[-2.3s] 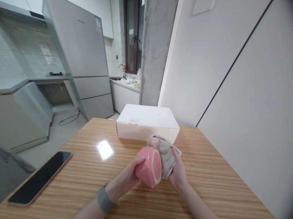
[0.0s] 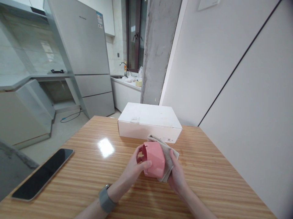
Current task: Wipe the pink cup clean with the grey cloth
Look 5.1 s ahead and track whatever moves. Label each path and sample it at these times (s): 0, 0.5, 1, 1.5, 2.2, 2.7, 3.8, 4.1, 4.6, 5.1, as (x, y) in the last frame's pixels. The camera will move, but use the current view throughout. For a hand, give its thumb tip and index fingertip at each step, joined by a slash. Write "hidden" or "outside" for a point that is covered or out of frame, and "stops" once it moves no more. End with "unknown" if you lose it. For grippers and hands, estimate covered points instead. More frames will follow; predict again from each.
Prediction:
pink faceted cup: (154, 160) (152, 158) (154, 160) (153, 162) (151, 163) (150, 166) (152, 164) stops
grey cloth: (168, 157) (166, 158) (168, 156) (167, 158) (169, 156) (168, 157) (167, 157) (167, 157) (163, 156) (161, 156)
left hand: (151, 160)/(146, 145) (147, 151)/(145, 141) (156, 171)/(148, 146) (152, 161)/(149, 149) (148, 155)/(154, 153) (148, 152)/(154, 151) (150, 157)/(153, 152) (149, 161)/(153, 150) (147, 155)/(154, 152) unknown
right hand: (169, 148)/(157, 146) (169, 149)/(161, 141) (172, 148)/(164, 140) (170, 149)/(163, 141) (174, 148)/(167, 139) (174, 149)/(166, 141) (171, 149)/(163, 141) (171, 148)/(161, 143) (165, 163)/(159, 148) (162, 161)/(158, 147)

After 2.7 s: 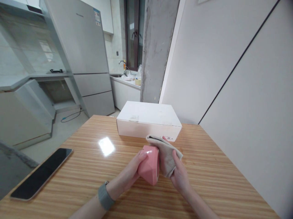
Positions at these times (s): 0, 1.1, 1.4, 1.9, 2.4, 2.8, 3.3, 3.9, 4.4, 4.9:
pink faceted cup: (149, 165) (151, 162) (151, 160) (150, 162) (151, 161) (152, 159) (150, 159) (151, 159) (145, 153) (139, 151)
grey cloth: (167, 156) (166, 156) (166, 155) (162, 155) (160, 154) (163, 155) (162, 156) (163, 155) (156, 158) (152, 159)
left hand: (146, 151)/(153, 150) (149, 155)/(152, 151) (148, 160)/(152, 148) (145, 154)/(152, 150) unknown
right hand: (173, 148)/(165, 139) (170, 147)/(162, 140) (170, 146)/(160, 141) (163, 162)/(158, 147) (161, 160)/(157, 145) (163, 155)/(158, 143) (163, 162)/(157, 148) (164, 159)/(160, 146) (159, 172)/(151, 156) (155, 179)/(145, 163)

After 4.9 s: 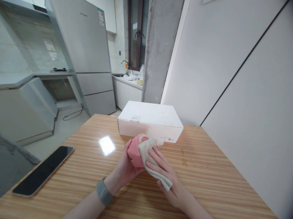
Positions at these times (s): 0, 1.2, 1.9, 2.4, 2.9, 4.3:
pink faceted cup: (139, 151) (149, 154) (146, 152) (150, 158) (149, 155) (143, 148)
grey cloth: (153, 160) hidden (168, 154) (161, 154) (162, 157) (191, 197)
left hand: (134, 141)/(148, 144) (147, 153)/(146, 144) (139, 145)/(148, 144) (143, 149)/(153, 148) (145, 151)/(148, 145) (145, 150)/(136, 136)

